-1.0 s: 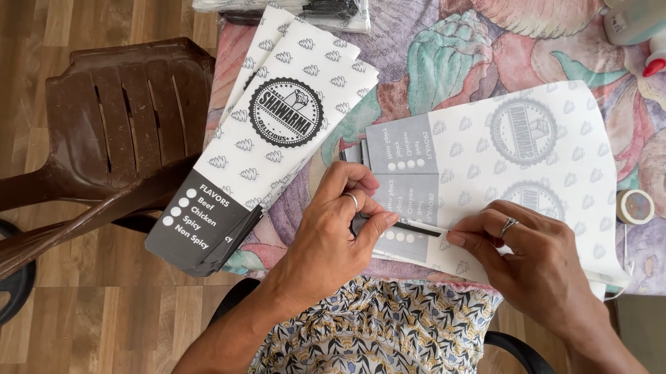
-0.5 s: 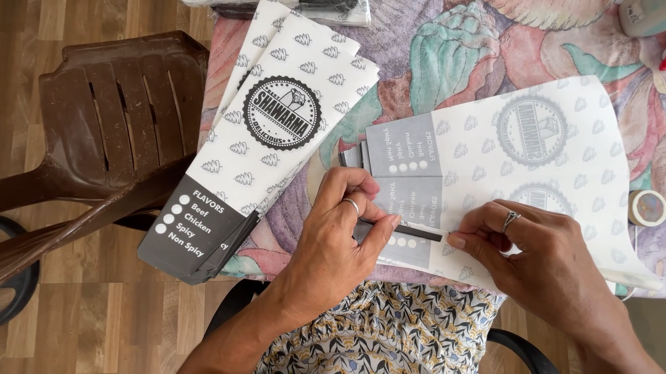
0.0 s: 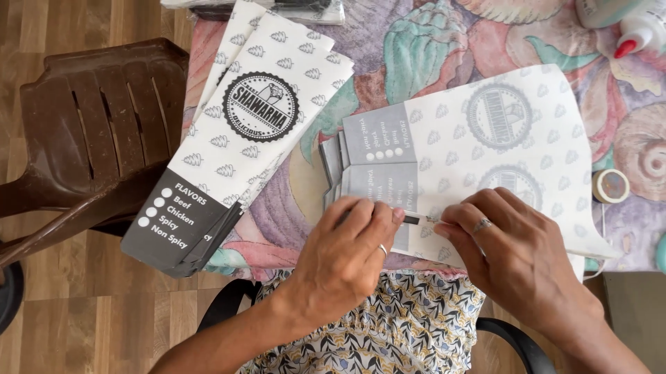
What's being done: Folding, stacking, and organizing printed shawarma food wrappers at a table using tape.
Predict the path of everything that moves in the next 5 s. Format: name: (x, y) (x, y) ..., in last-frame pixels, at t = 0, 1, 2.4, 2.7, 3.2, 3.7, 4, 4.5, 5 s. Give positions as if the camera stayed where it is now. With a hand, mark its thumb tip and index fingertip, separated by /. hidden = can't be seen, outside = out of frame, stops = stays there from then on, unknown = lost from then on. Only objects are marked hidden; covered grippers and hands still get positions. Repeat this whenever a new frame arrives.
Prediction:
left hand: (398, 223)/(381, 228) (403, 293)/(431, 221) (371, 231)/(463, 227) (368, 230)/(472, 228) (366, 229)/(474, 225) (371, 227)/(480, 229) (371, 227)/(479, 227) (383, 230)/(475, 223) (389, 229)/(476, 220)
right hand: (441, 226)/(448, 219) (450, 225)/(472, 225) (516, 231)/(511, 234) (503, 233)/(507, 231) (508, 239)/(524, 234) (524, 236)/(531, 236) (528, 239)/(538, 234) (539, 236)/(541, 232) (598, 232)/(609, 221)

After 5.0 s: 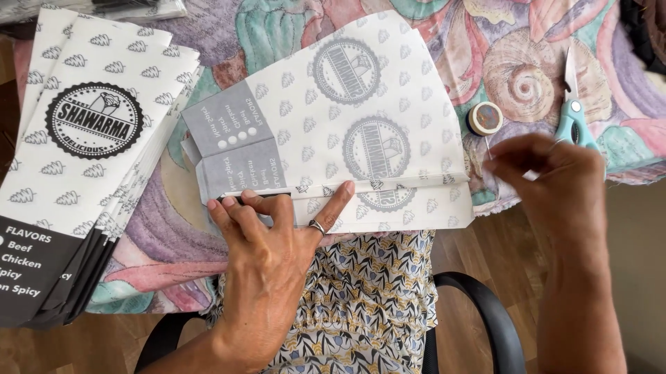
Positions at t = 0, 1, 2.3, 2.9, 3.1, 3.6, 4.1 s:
white and grey shawarma wrapper sheet: (333, 154) (319, 147) (315, 164) (325, 172) (333, 170) (341, 170) (340, 171)
small roll of tape: (485, 118) (365, 193) (291, 202) (283, 195) (268, 194) (236, 190) (206, 187)
left hand: (276, 214)/(352, 182) (272, 215)/(349, 176) (306, 215)/(270, 191) (333, 260)/(282, 189) (327, 224)/(325, 198) (233, 194)/(209, 185) (213, 218)/(197, 187)
right hand: (485, 166)/(491, 152) (362, 218)/(363, 201) (283, 235)/(273, 200) (345, 217)/(341, 192) (356, 216)/(349, 204) (359, 212)/(351, 206) (354, 207)/(345, 201)

